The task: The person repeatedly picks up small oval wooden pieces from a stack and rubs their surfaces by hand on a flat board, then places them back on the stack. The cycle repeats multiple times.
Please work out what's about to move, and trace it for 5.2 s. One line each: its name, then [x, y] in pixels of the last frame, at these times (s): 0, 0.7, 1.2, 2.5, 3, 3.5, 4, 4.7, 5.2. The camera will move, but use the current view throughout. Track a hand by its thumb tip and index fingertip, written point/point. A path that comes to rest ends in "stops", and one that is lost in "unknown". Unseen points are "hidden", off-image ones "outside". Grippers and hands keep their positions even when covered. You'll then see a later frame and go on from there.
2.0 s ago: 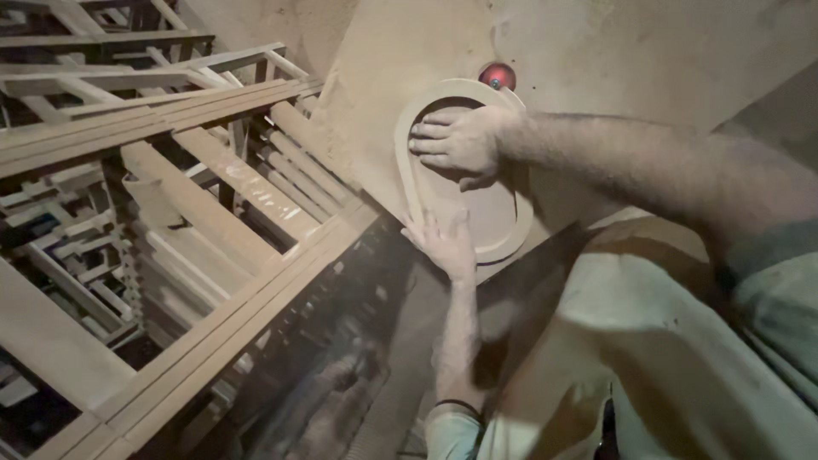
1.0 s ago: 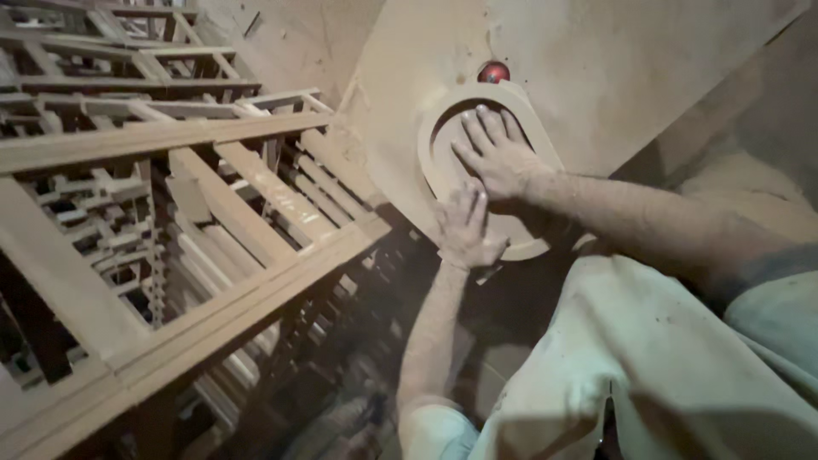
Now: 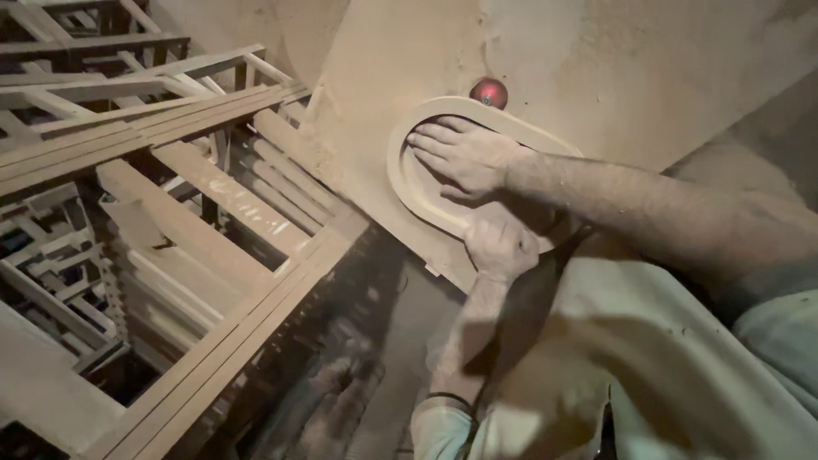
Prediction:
oval wooden tray: [488, 175] [438, 151] [432, 131] [428, 142] [438, 164] [454, 175] [455, 161] [479, 173] [476, 183]
left hand: [521, 226]/[515, 235] [468, 203]/[464, 216] [459, 186]/[455, 198] [411, 201]/[398, 171] [451, 229]/[427, 204] [504, 229]/[470, 217] [495, 215]/[486, 214] [458, 233]/[449, 176] [491, 249]/[461, 194]
right hand: [445, 190]/[416, 144] [404, 164]/[375, 115] [417, 154]/[403, 94] [414, 168]/[394, 111] [425, 190]/[386, 161] [435, 204]/[407, 204] [436, 201]/[426, 139] [460, 210]/[430, 147] [471, 211]/[431, 172]

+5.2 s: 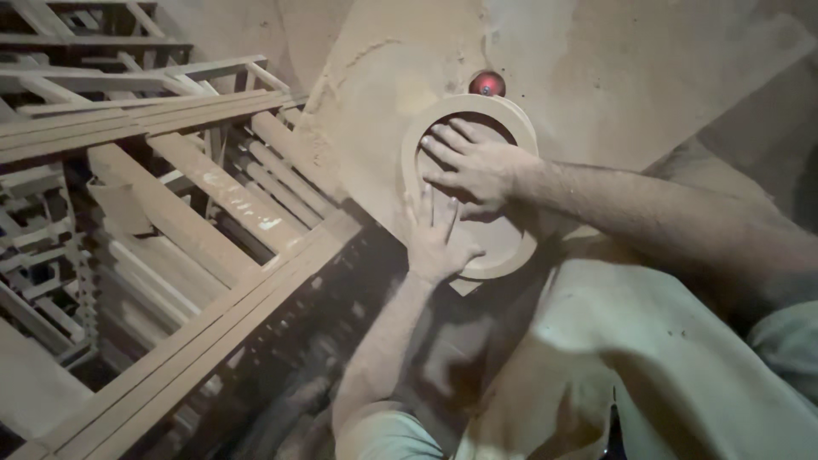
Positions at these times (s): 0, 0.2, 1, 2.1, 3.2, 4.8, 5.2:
oval wooden tray: [470, 187] [474, 185] [490, 188] [497, 175] [404, 161] [561, 40] [539, 232]
left hand: [482, 254]/[455, 196] [498, 253]/[460, 201] [525, 224]/[467, 197] [470, 252]/[466, 218] [483, 191]/[460, 182] [464, 243]/[447, 231] [485, 239]/[500, 229]
right hand: [464, 214]/[427, 172] [469, 214]/[428, 180] [467, 210]/[432, 176] [472, 207]/[453, 164] [415, 163]/[389, 142] outside [572, 155]/[593, 76]

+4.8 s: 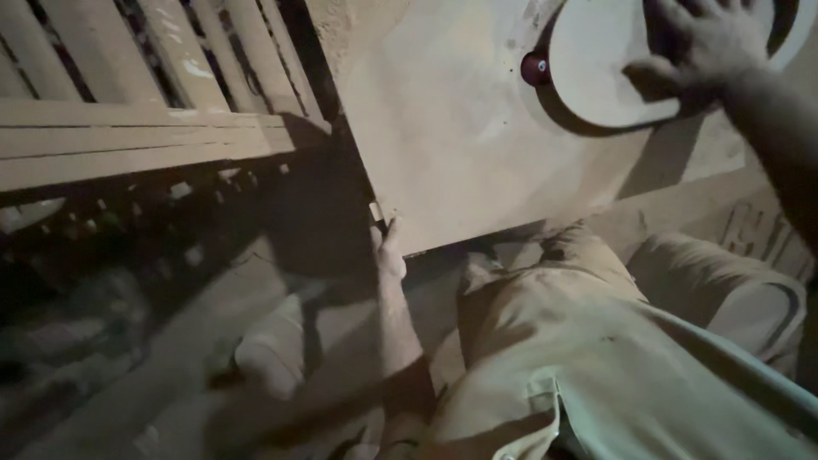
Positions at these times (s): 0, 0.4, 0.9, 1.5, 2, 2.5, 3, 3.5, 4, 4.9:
oval wooden tray: [665, 45] [580, 172] [484, 244] [367, 362] [258, 388] [261, 387] [269, 383] [277, 379] [285, 375] [285, 375]
oval wooden tray: [759, 327] [759, 327] [759, 327] [759, 327] [759, 327] [759, 327] [759, 327] [762, 324] [758, 323] [783, 332]
left hand: [396, 217]/[379, 199] [413, 224]/[428, 221] [457, 246]/[457, 240] [387, 353]/[390, 342] [295, 382]/[298, 374] [309, 349]/[305, 346] [416, 322]/[410, 301] [443, 325]/[431, 312] [483, 288]/[473, 278] [482, 261]/[467, 245]
right hand: [629, 67]/outside [546, 174]/[590, 120] [546, 199]/[562, 164] [406, 313]/[408, 304] [501, 307]/[509, 290] [533, 353]/[551, 342] [554, 355]/[567, 352] [697, 313]/[719, 316] [702, 301]/[715, 306] [754, 335]/[761, 340]

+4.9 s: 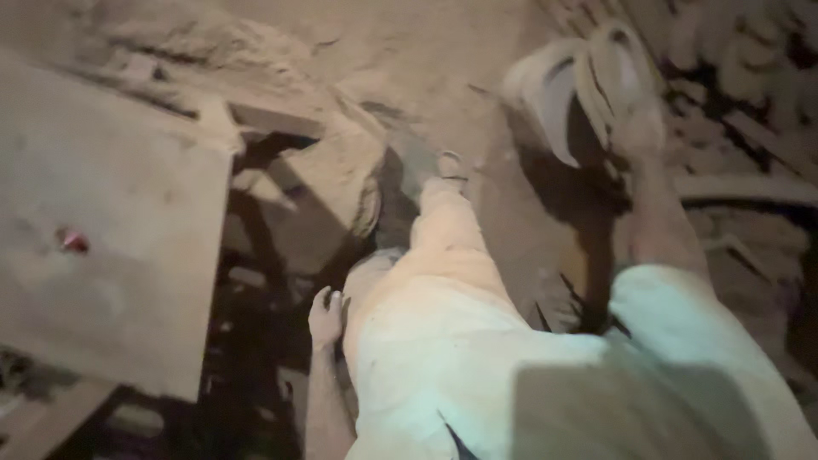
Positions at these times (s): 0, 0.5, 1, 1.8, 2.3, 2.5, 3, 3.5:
oval wooden tray: [621, 92] [610, 100] [626, 90] [616, 104] [573, 112] [352, 220] [153, 348] [108, 343]
left hand: [339, 291]/[329, 285] [351, 290]/[340, 283] [357, 289]/[346, 283] [359, 275]/[348, 265] [405, 260]/[396, 244] [412, 243]/[386, 211] [181, 333]/[176, 324] [196, 327]/[169, 319]
right hand: [610, 115]/[628, 108] [543, 127]/[579, 108] [591, 113]/[601, 105] [553, 133]/[591, 110] [548, 150]/[567, 126] [428, 242]/[416, 211] [233, 322]/[193, 299] [189, 309]/[168, 270]

